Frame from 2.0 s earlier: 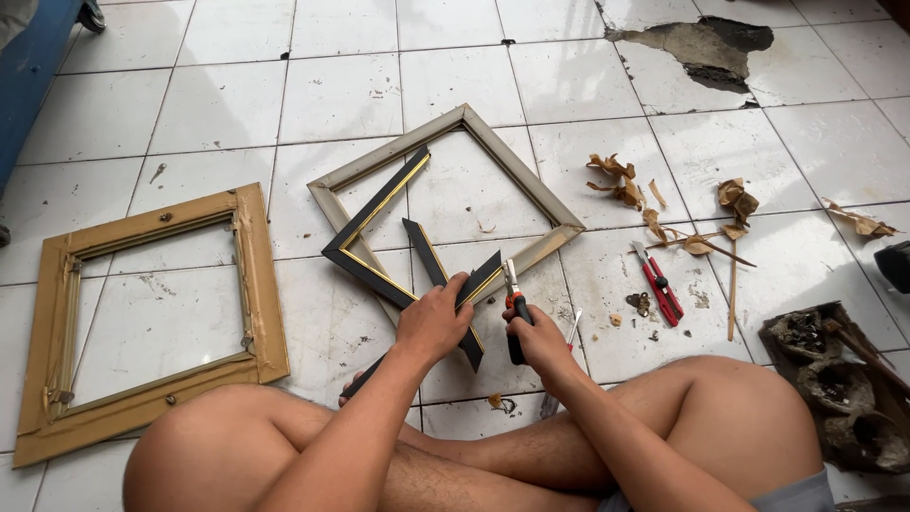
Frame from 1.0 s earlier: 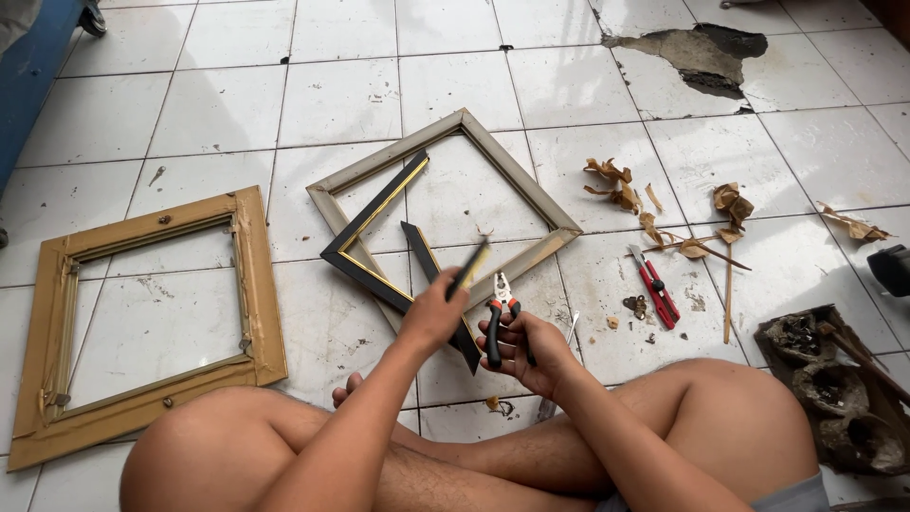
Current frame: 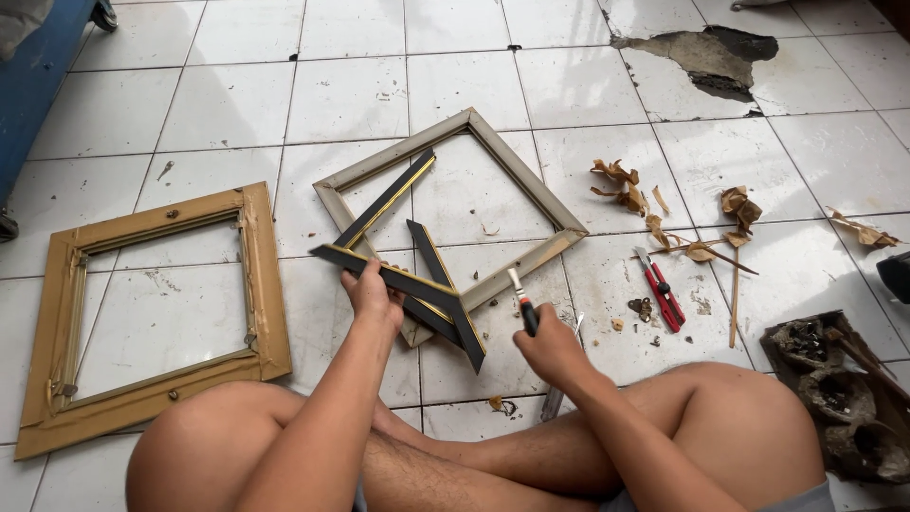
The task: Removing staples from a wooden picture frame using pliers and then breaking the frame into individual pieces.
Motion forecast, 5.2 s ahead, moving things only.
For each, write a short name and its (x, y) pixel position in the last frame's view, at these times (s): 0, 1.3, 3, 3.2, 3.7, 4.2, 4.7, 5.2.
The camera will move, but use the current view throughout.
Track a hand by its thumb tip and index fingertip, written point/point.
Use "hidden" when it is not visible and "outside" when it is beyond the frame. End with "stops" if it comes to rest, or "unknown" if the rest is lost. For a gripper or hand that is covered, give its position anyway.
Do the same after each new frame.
black frame strip with gold trim: (387, 273) (346, 261) outside outside hidden hidden hidden hidden
black frame strip with gold trim: (445, 290) (324, 287) outside outside hidden hidden hidden hidden
black frame strip with gold trim: (385, 201) (385, 201) (385, 201) (385, 201) (385, 201) (414, 201) (528, 278) (551, 299)
black frame strip with gold trim: (411, 304) (411, 304) (411, 304) (411, 304) (394, 309) (365, 297) (410, 295) (396, 258)
left hand: (369, 262)/(347, 269) (362, 245)/(342, 241) (220, 395)/(136, 314) (355, 287)/(318, 239) (425, 306)/(382, 289) (374, 291)/(356, 281) (441, 288)/(425, 286) (414, 260)/(398, 270)
right hand: (522, 341)/(530, 329) (483, 331)/(479, 340) unknown

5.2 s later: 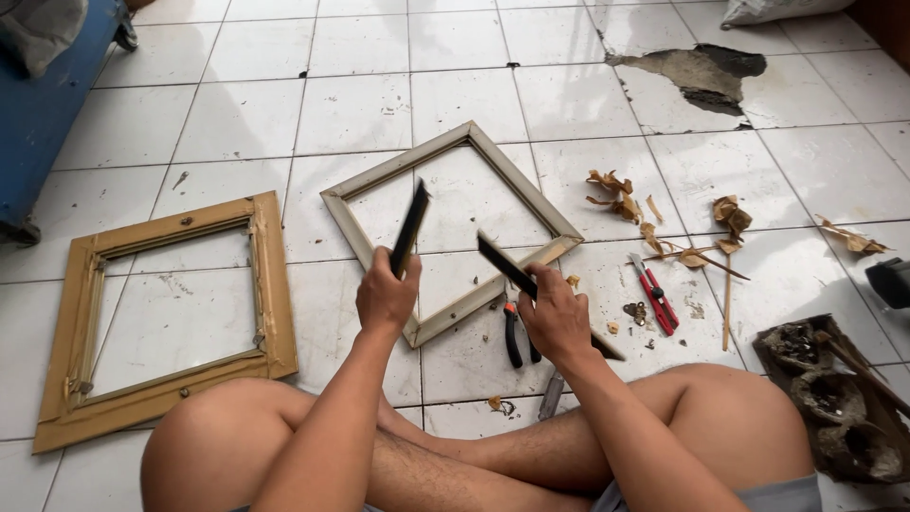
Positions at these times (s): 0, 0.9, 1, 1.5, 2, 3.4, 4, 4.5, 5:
pliers with black and orange handles: (516, 314) (515, 306) (519, 298) (488, 321) (485, 321) (499, 316) (488, 309) (505, 317) (514, 309)
black frame strip with gold trim: (401, 253) (385, 290) (384, 287) (368, 274) (373, 273) (388, 285) (402, 292) (406, 260) (394, 314)
left hand: (416, 257)/(401, 269) (374, 283)/(373, 289) (373, 279)/(371, 283) (393, 271)/(371, 270) (395, 266)/(374, 263) (396, 282)/(387, 266) (407, 287)/(399, 277) (424, 259)/(408, 271) (428, 316)/(418, 301)
right hand: (525, 297)/(530, 275) (513, 344)/(528, 328) (519, 333)/(529, 326) (489, 356)/(500, 347) (491, 352)/(487, 343) (494, 353)/(496, 336) (471, 326)/(487, 330) (491, 323)/(497, 327) (514, 346)/(514, 329)

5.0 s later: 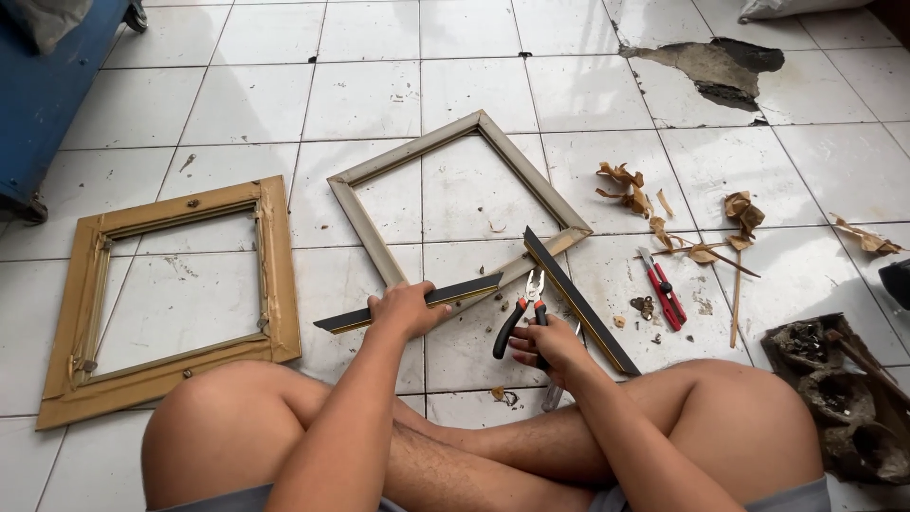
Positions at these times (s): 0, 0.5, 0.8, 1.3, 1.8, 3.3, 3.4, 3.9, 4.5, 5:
pliers with black and orange handles: (529, 304) (521, 307) (519, 307) (519, 308) (519, 308) (566, 288) (584, 288) (555, 295) (561, 277) (492, 319)
black frame strip with gold trim: (580, 302) (580, 302) (580, 302) (580, 302) (580, 302) (568, 290) (574, 293) (534, 292) (457, 238) (396, 247)
black frame strip with gold trim: (409, 303) (433, 300) (439, 306) (440, 307) (438, 307) (404, 284) (409, 283) (403, 288) stops
left hand: (444, 306)/(434, 291) (464, 303)/(453, 294) (472, 306)/(460, 301) (473, 307)/(462, 301) (472, 308)/(461, 301) (406, 284)/(388, 285) (408, 282)/(389, 284) (464, 280)/(458, 244) (457, 266)/(465, 269) (452, 274)/(445, 272)
right hand: (529, 341)/(529, 325) (516, 326)/(517, 318) (512, 326)/(515, 317) (515, 325)/(519, 313) (517, 324)/(518, 315) (558, 311)/(570, 312) (579, 311)/(590, 302) (565, 318)/(567, 304) (541, 308)/(552, 295) (499, 363)/(486, 329)

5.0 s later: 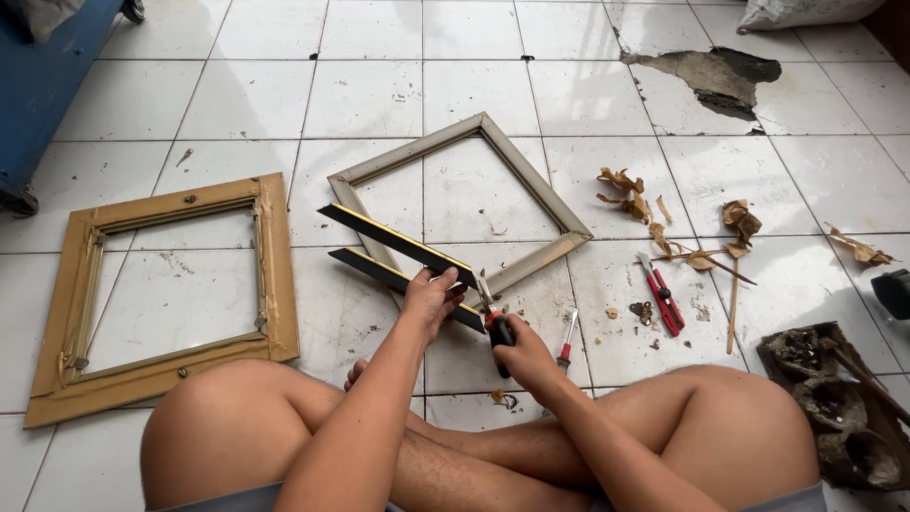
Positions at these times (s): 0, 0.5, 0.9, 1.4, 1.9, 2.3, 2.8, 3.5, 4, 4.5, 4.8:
pliers with black and orange handles: (493, 317) (497, 315) (492, 321) (507, 327) (540, 302) (542, 297) (541, 306) (527, 314) (538, 312) (539, 306) (527, 314)
black frame strip with gold trim: (398, 243) (398, 249) (402, 250) (408, 251) (478, 286) (476, 308) (470, 299) (469, 305) (458, 295) (465, 299) (467, 304)
left hand: (453, 272)/(445, 270) (454, 271)/(445, 271) (455, 275)/(449, 274) (451, 283)/(431, 274) (483, 295)/(458, 311) (471, 317)/(471, 306) (479, 299)/(470, 298) (478, 301)/(471, 305) (468, 300)/(459, 295) (476, 301)/(469, 297) (479, 301)/(472, 304)
right hand: (500, 361)/(486, 327) (497, 346)/(494, 338) (496, 341)/(493, 337) (493, 342)/(513, 344) (528, 316)/(530, 312) (536, 312)/(535, 303) (537, 311)/(549, 310) (532, 319)/(526, 316) (528, 320)/(537, 316) (535, 314)/(537, 309) (534, 322)/(527, 317)

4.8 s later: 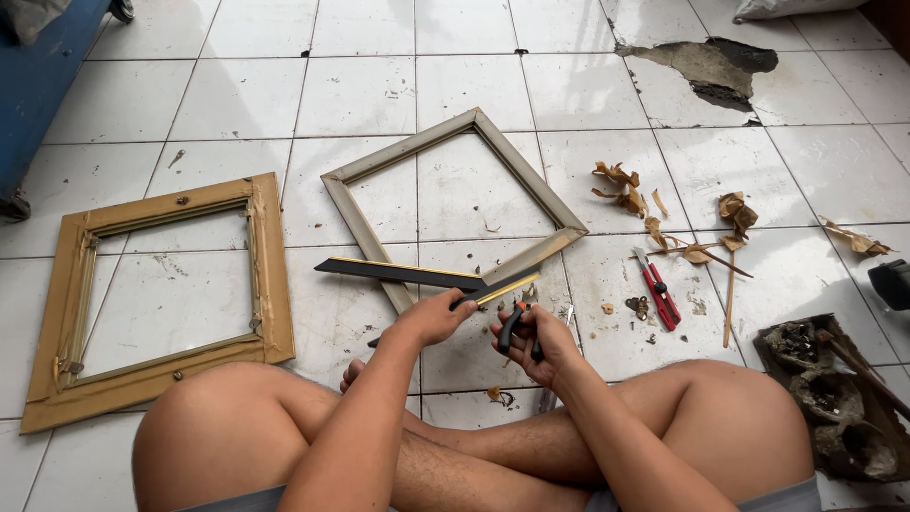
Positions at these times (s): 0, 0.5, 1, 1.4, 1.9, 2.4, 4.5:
black frame strip with gold trim: (458, 304) (444, 284) (416, 269) (412, 263) (393, 276) (385, 264) outside
black frame strip with gold trim: (402, 274) (402, 274) (402, 278) (390, 264) (380, 278) (372, 272) hidden
left hand: (470, 301)/(464, 303) (457, 294)/(441, 284) (404, 282)/(407, 266) (412, 254)/(408, 252) (382, 243)/(385, 254) (394, 237)/(412, 221) outside
right hand: (526, 320)/(519, 316) (518, 313)/(522, 319) (512, 312)/(523, 327) (513, 310)/(524, 325) (510, 312)/(518, 326) (508, 316)/(513, 329) unknown

